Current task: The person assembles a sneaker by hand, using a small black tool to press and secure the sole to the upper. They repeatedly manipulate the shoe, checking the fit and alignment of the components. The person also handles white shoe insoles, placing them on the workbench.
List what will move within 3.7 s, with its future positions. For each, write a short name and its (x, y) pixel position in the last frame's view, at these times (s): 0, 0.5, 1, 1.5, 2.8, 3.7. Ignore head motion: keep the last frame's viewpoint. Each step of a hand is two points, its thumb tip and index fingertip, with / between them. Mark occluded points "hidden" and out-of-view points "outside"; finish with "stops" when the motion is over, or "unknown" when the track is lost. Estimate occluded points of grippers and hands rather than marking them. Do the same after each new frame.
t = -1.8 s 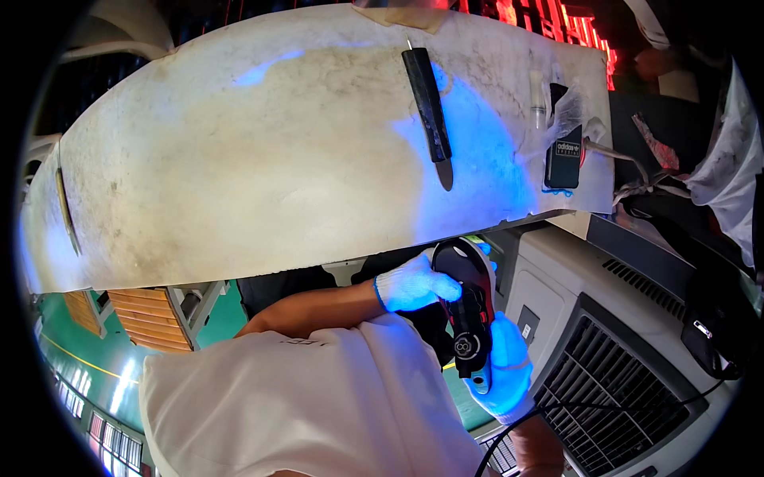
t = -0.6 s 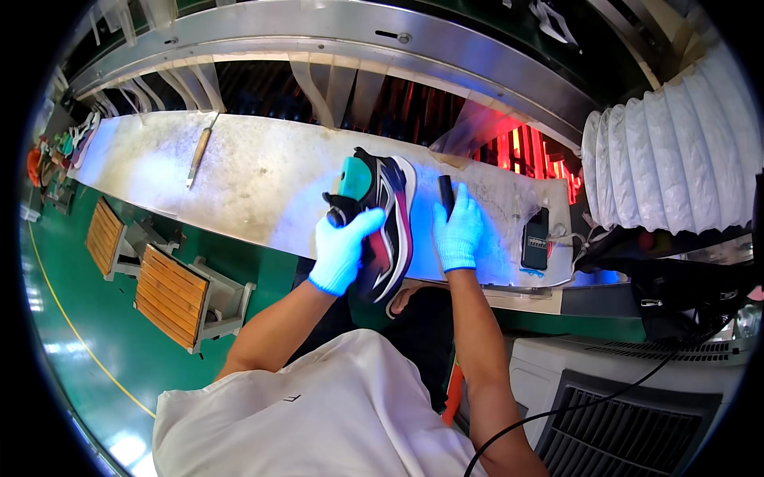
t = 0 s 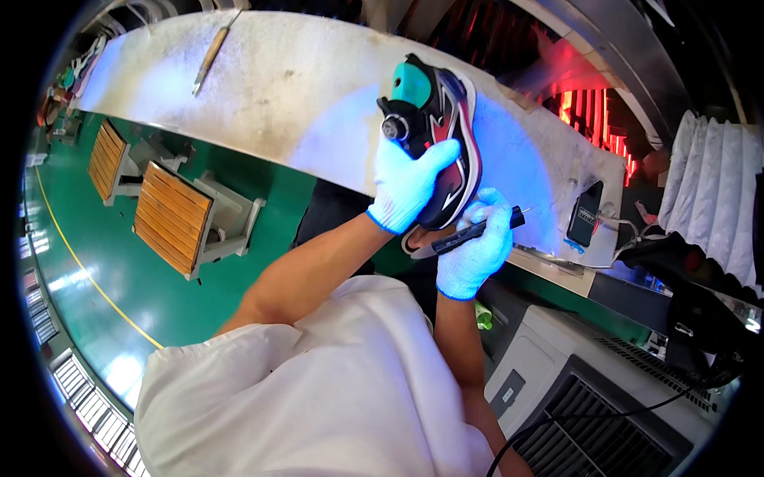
black and red sneaker with white sole: (434, 134) (436, 134) (442, 131) (441, 133) (445, 135) (430, 161)
black-handled knife tool: (475, 233) (485, 220) (482, 217) (495, 199) (488, 185) (491, 145)
left hand: (454, 144)/(428, 111) (454, 149)/(423, 120) (456, 150)/(424, 118) (457, 155)/(423, 119) (461, 157)/(412, 114) (394, 206)/(402, 125)
right hand: (501, 204)/(482, 199) (479, 195)/(478, 192) (485, 185)/(496, 166) (490, 168)/(491, 153) (487, 134)/(480, 138) (476, 137)/(482, 113)

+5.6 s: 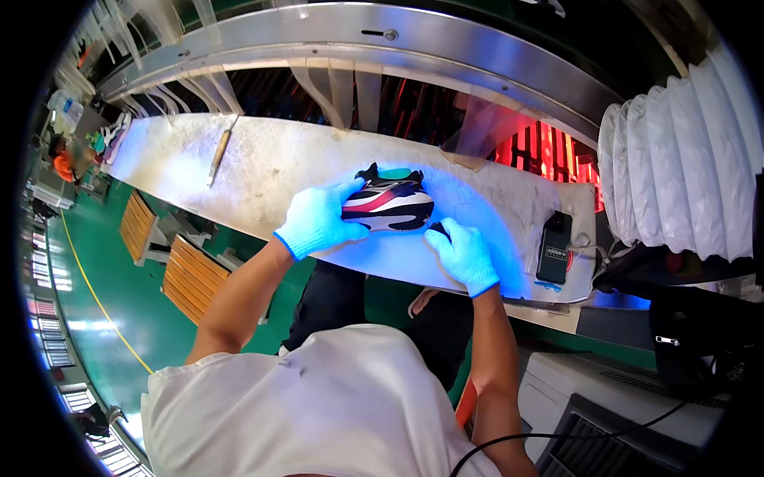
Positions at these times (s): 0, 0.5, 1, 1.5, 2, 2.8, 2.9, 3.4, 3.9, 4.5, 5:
black and red sneaker with white sole: (386, 203) (376, 207) outside hidden hidden hidden hidden hidden hidden hidden hidden
black-handled knife tool: (442, 233) (505, 232) stops
black and red shoe upper on teal last: hidden hidden hidden hidden hidden hidden hidden hidden (422, 121) (366, 199) (366, 206)
left hand: (361, 234)/(359, 185) (346, 236)/(348, 196) outside outside (438, 134)/(444, 123) (444, 182)/(460, 183) (441, 181)/(455, 182) (446, 140)/(443, 111) (404, 95)/(415, 96) (319, 206)/(333, 206) (343, 234)/(325, 199)
right hand: (431, 235)/(440, 234) (474, 225)/(498, 201) (441, 230)/(463, 208) (428, 230)/(445, 211) (495, 235)/(511, 219) (622, 153)/(625, 152) (615, 151)/(620, 150) (550, 182)/(564, 179) (454, 273)/(461, 262) (441, 214)/(450, 190) (464, 186)/(468, 167)

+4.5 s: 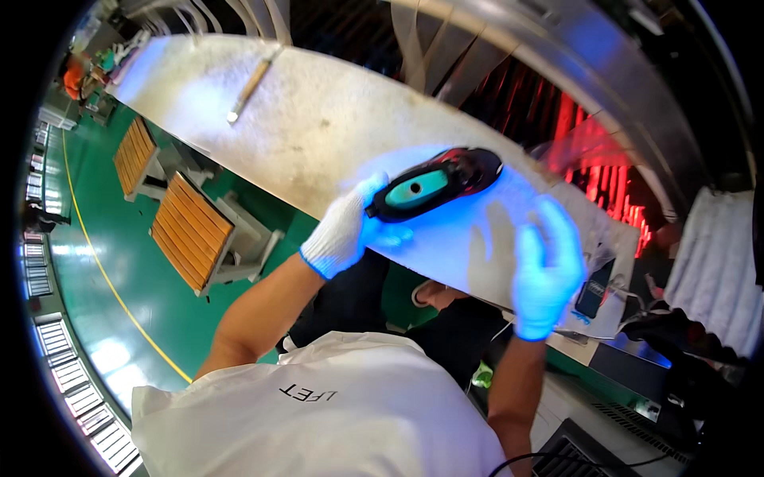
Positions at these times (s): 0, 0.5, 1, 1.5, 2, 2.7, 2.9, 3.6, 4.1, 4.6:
black and red shoe upper on teal last: (434, 184) (439, 190) (452, 220) (451, 216) (445, 184) stops
white sole with black insert: outside outside outside outside outside outside (568, 13) (557, 39) (312, 62) (282, 80)
white sole with black insert: (661, 38) (661, 38) (661, 38) (661, 38) (661, 38) (635, 3) (658, 65) (636, 80) (647, 71) (521, 258)
left hand: (382, 179)/(390, 180) (406, 221)/(392, 173) (399, 250)/(393, 214) (384, 239)/(383, 213) (404, 231)/(398, 172) outside (546, 68)/(562, 54) (513, 125)/(522, 107) (298, 131)/(291, 122) (415, 209)/(406, 134)
right hand: (528, 232)/(543, 209) (546, 205)/(553, 186) (639, 185)/(642, 184) (650, 185)/(651, 189) (609, 222)/(622, 215) (641, 46)/(644, 36) (627, 126)/(639, 105) (586, 162)/(603, 147) (630, 141)/(656, 129) (499, 306)/(514, 298)

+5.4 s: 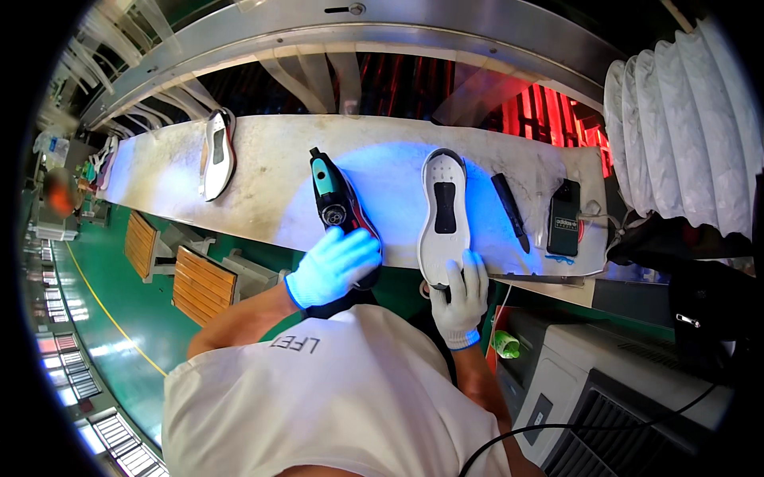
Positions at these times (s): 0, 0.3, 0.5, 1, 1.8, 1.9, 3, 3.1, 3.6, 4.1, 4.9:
black and red shoe upper on teal last: (341, 215) (353, 192) (399, 242) (391, 272) (384, 280) (382, 276) (379, 272) (378, 273) (378, 276) (377, 274) (365, 271)
white sole with black insert: (444, 217) (446, 231) (439, 313) (411, 333) (378, 341) (374, 340) (378, 332) (377, 332) (373, 335) (386, 342) (364, 324)
left hand: (353, 280)/(371, 258) (370, 232)/(372, 197) (410, 268)/(403, 217) (396, 304)/(383, 307) (395, 345)/(369, 328) (392, 343)/(369, 321) (378, 330)/(355, 320) (372, 331)/(346, 311) (370, 347)/(372, 283) (375, 341)/(376, 297) (354, 322)/(354, 268)
right hand: (440, 280)/(452, 262) (457, 277)/(460, 263) (458, 304)/(471, 278) (432, 315)/(439, 292) (392, 339)/(417, 318) (390, 334)/(413, 320) (387, 329)/(426, 302) (382, 329)/(427, 291) (367, 333)/(410, 292) (370, 338)/(410, 302) (343, 320)/(384, 276)

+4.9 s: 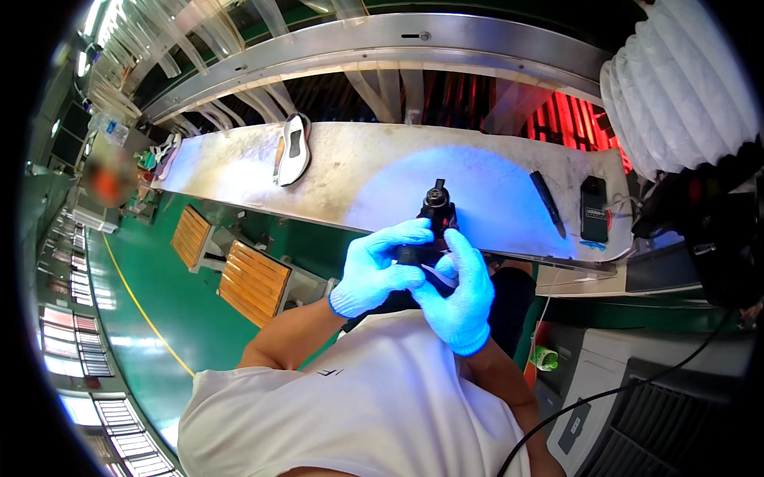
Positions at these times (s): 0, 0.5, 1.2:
black and red shoe upper on teal last: (434, 229) (444, 214) (433, 219)
white sole with black insert: (432, 270) (433, 250) (406, 243)
left hand: (419, 278)/(423, 233) (423, 262)/(425, 223) (407, 247)/(401, 218)
right hand: (409, 277)/(450, 232) (410, 263)/(452, 226) (385, 251)/(423, 216)

